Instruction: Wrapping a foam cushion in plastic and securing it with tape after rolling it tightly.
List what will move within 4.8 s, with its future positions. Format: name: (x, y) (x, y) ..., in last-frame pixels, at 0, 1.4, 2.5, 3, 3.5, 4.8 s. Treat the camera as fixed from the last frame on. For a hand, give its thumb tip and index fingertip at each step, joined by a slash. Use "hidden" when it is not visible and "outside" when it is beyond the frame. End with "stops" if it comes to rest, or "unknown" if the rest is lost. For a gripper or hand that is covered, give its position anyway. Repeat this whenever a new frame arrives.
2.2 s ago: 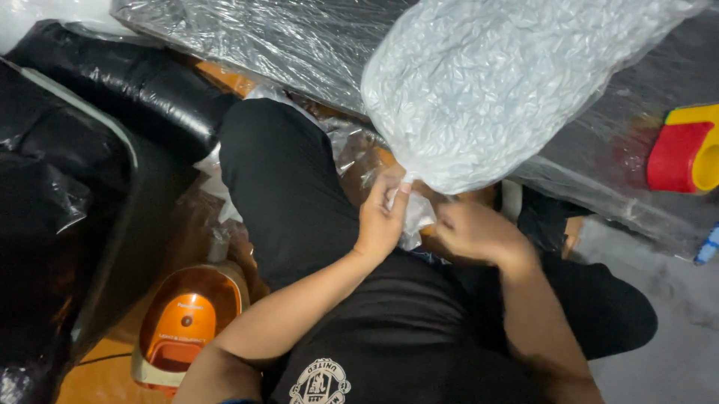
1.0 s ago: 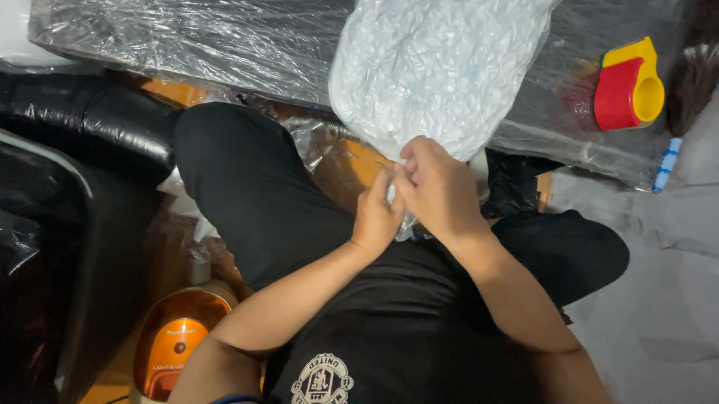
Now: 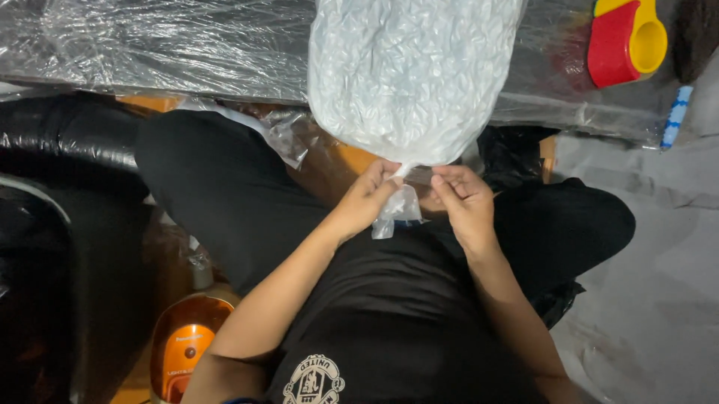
white foam cushion in plastic bag: (410, 62) (411, 56) (411, 55) (414, 44) (421, 25) (426, 3)
right hand: (435, 179)/(437, 170) (425, 180)/(423, 172) (425, 173)/(425, 178) (431, 172)/(425, 177) (440, 164)/(434, 170) (425, 177)/(417, 176)

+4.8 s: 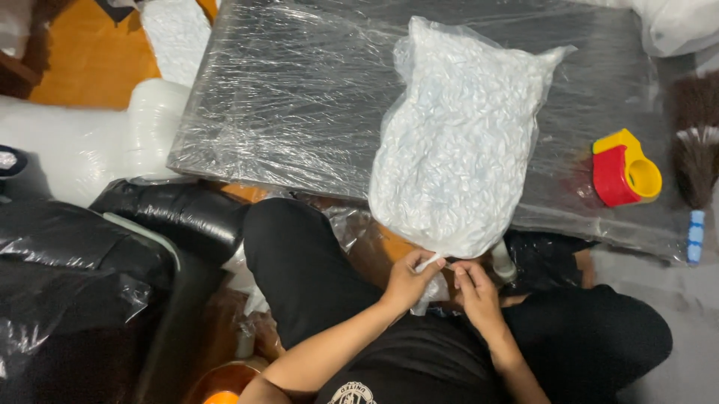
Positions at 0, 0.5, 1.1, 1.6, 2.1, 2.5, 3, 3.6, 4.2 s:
white foam cushion in plastic bag: (461, 140) (459, 141) (461, 141) (460, 143) (461, 143) (460, 138) (455, 138) (453, 175) (465, 162)
left hand: (445, 260)/(439, 257) (442, 259)/(444, 256) (442, 259)/(445, 255) (437, 259)/(428, 257) (438, 256)/(442, 265) (438, 256)/(444, 258) (439, 253)/(441, 253) (445, 271)/(442, 267) (460, 276)/(455, 263)
right hand: (460, 267)/(453, 266) (454, 274)/(448, 261) (449, 270)/(446, 262) (438, 265)/(440, 252) (423, 260)/(430, 252) (415, 229)/(426, 220) (416, 214)/(420, 210) (464, 274)/(462, 263) (462, 264)/(466, 254)

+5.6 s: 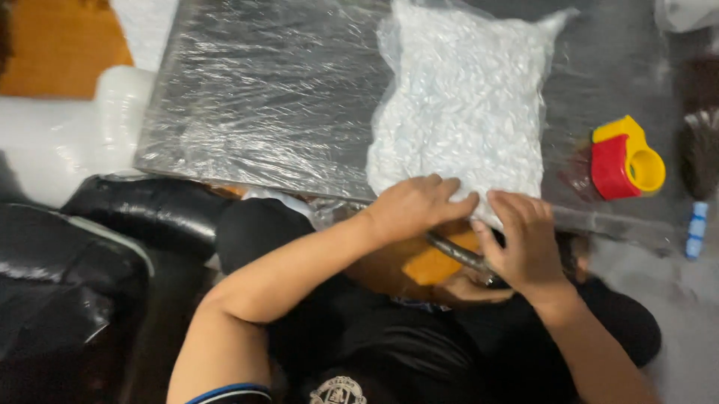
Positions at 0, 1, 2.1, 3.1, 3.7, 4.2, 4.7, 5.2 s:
white foam cushion in plastic bag: (466, 107) (463, 93) (466, 79) (465, 62) (470, 48) (470, 56) (460, 136) (458, 134)
left hand: (458, 207)/(472, 200) (489, 165)/(481, 125) (456, 150)/(466, 102) (444, 126)/(478, 51) (456, 84)/(454, 19) outside (412, 84)/(381, 72) (445, 210)/(462, 142)
right hand: (477, 229)/(482, 206) (481, 178)/(482, 140) (466, 166)/(483, 109) (486, 114)/(480, 56) (472, 119)/(479, 50) (466, 121)/(476, 55) (486, 179)/(465, 146) (472, 211)/(463, 144)

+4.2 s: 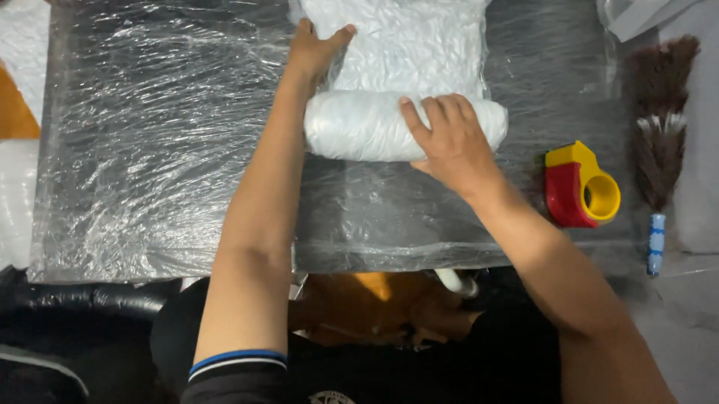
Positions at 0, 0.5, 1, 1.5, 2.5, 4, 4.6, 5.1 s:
white foam cushion in plastic bag: (402, 90) (399, 193) (395, 196) (403, 173) (407, 141) (420, 195) (419, 199) (423, 217)
left hand: (351, 26)/(319, 21) (340, 134)/(306, 117) (392, 282)/(398, 213) (406, 217)/(398, 153) (423, 98)/(393, 80) (414, 263)/(399, 158) (406, 255)/(399, 182) (407, 283)/(411, 192)
right hand: (408, 162)/(404, 102) (431, 246)/(400, 221) (423, 272)/(403, 203) (414, 198)/(420, 146) (428, 88)/(424, 86) (429, 230)/(450, 188) (417, 256)/(440, 140) (410, 266)/(437, 201)

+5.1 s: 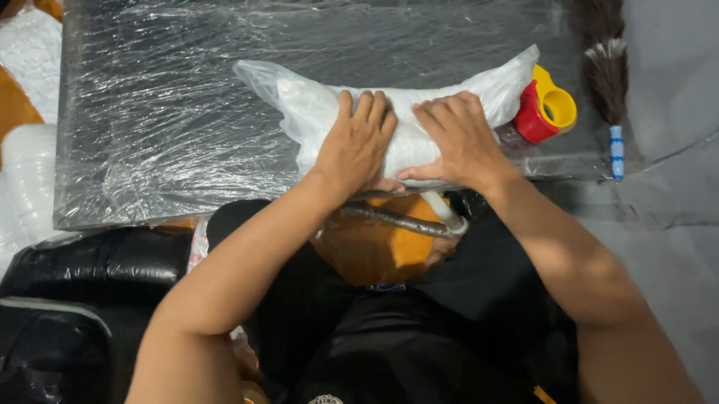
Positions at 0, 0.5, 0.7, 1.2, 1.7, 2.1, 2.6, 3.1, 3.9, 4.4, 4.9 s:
white foam cushion in plastic bag: (402, 126) (409, 133) (407, 131) (400, 108) (399, 118) (403, 121) (399, 124) (408, 124) (407, 123) (392, 126) (385, 128)
red and yellow tape dispenser: (544, 108) (544, 108) (544, 108) (544, 108) (544, 108) (544, 108) (544, 108) (544, 98) (625, 87) (497, 102) (434, 118)
left hand: (397, 192)/(389, 104) (395, 193)/(407, 107) (395, 192)/(406, 111) (370, 148)/(406, 92) (380, 166)/(408, 114) (380, 152)/(416, 119) (375, 154)/(415, 132) (367, 155)/(415, 131) (381, 147)/(419, 128) (394, 149)/(422, 128) (400, 152)/(421, 127)
right hand: (397, 175)/(413, 109) (410, 181)/(437, 86) (417, 186)/(443, 95) (422, 164)/(445, 97) (422, 165)/(436, 114) (423, 172)/(445, 108) (464, 151)/(492, 116) (525, 133)/(538, 120) (685, 69)/(636, 51) (539, 78)/(516, 87) (447, 86)/(437, 112)

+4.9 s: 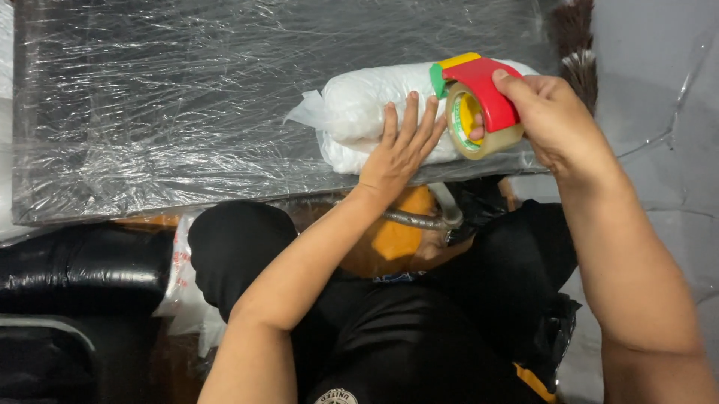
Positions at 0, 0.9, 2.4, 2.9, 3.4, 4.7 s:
white foam cushion in plastic bag: (410, 114) (428, 113) (426, 124) (428, 124) (425, 119) (420, 85)
red and yellow tape dispenser: (481, 103) (470, 128) (440, 242) (439, 234) (425, 248) (576, 94)
left hand: (423, 139)/(449, 114) (416, 134)/(428, 104) (419, 171)/(426, 90) (431, 197)/(429, 93) (430, 176)/(429, 92) (435, 131)/(407, 58)
right hand: (494, 73)/(478, 99) (468, 116)/(462, 138) (448, 252)/(442, 253) (445, 240)/(443, 247) (432, 244)/(426, 249) (464, 151)/(453, 148)

